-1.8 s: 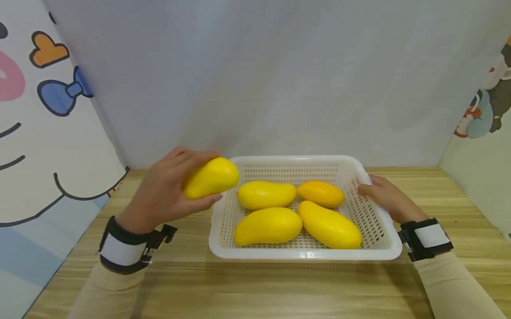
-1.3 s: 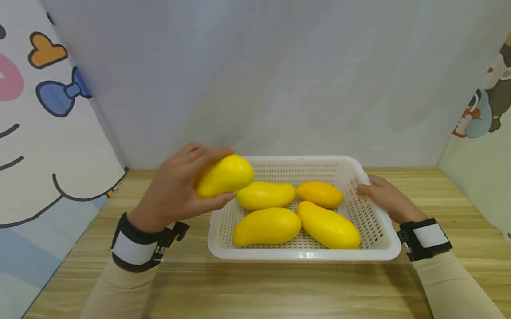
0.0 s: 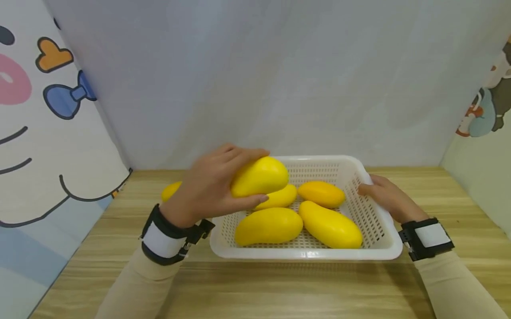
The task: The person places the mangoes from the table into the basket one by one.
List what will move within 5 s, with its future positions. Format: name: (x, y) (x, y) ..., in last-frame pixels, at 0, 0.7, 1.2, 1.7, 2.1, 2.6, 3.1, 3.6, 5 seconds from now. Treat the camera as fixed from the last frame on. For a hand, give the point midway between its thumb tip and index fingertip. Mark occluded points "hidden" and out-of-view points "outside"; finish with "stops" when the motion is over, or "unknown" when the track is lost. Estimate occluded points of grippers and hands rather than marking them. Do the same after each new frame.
large yellow mango: (259, 178) (292, 176) (308, 182) (318, 188) (314, 192) (306, 193) (303, 194) stops
left hand: (262, 176) (293, 175) (310, 182) (318, 186) (316, 190) (314, 192) stops

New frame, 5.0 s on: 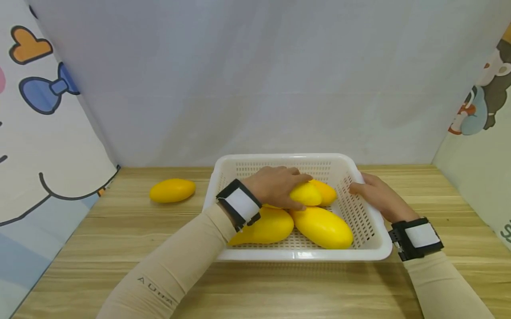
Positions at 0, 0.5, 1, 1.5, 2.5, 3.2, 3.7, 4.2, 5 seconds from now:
left hand: (302, 191) (302, 187) (305, 175) (301, 165) (281, 153) (260, 135) (243, 131) (228, 131) (211, 141)

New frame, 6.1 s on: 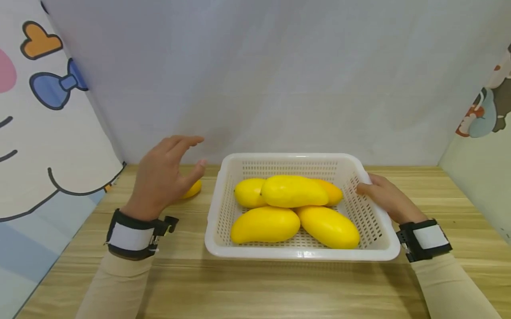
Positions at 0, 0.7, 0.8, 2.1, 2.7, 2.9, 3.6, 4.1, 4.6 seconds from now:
left hand: (204, 152) (197, 155) (197, 158) (192, 172) (192, 176) (192, 177) (193, 185) (193, 185) (192, 181)

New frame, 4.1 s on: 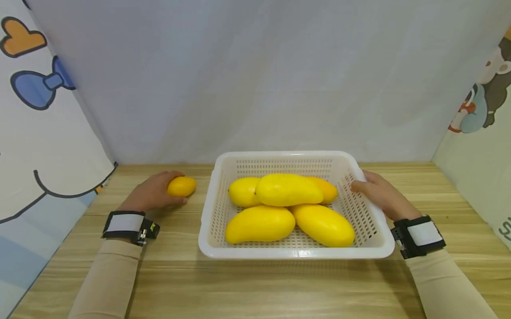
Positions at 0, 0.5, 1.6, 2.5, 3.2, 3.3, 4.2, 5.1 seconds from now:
small orange-yellow mango: (179, 186) (178, 182) (180, 156) (207, 162) (245, 179) (249, 179) (277, 192) (303, 206)
left hand: (186, 186) (186, 181) (186, 156) (212, 161) (249, 177) (253, 178) (278, 189) (299, 205)

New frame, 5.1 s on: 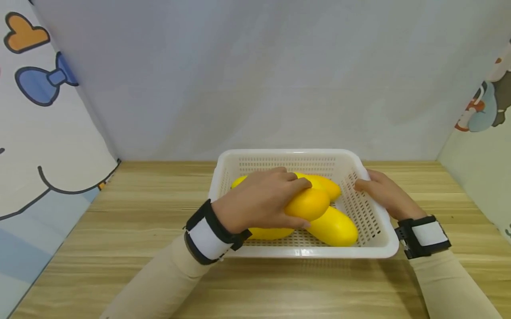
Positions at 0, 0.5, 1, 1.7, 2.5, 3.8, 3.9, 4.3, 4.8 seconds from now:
small orange-yellow mango: (305, 205) (308, 214) (307, 218) (308, 224) (307, 230) (305, 233) stops
left hand: (301, 204) (304, 213) (303, 218) (305, 224) (308, 228) (302, 232) stops

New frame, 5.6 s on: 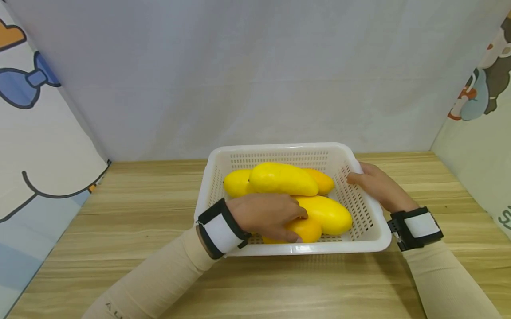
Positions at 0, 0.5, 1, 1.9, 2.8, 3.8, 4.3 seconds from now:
left hand: (293, 230) (294, 229) (292, 230) (293, 232) (293, 231) (294, 228) (302, 200)

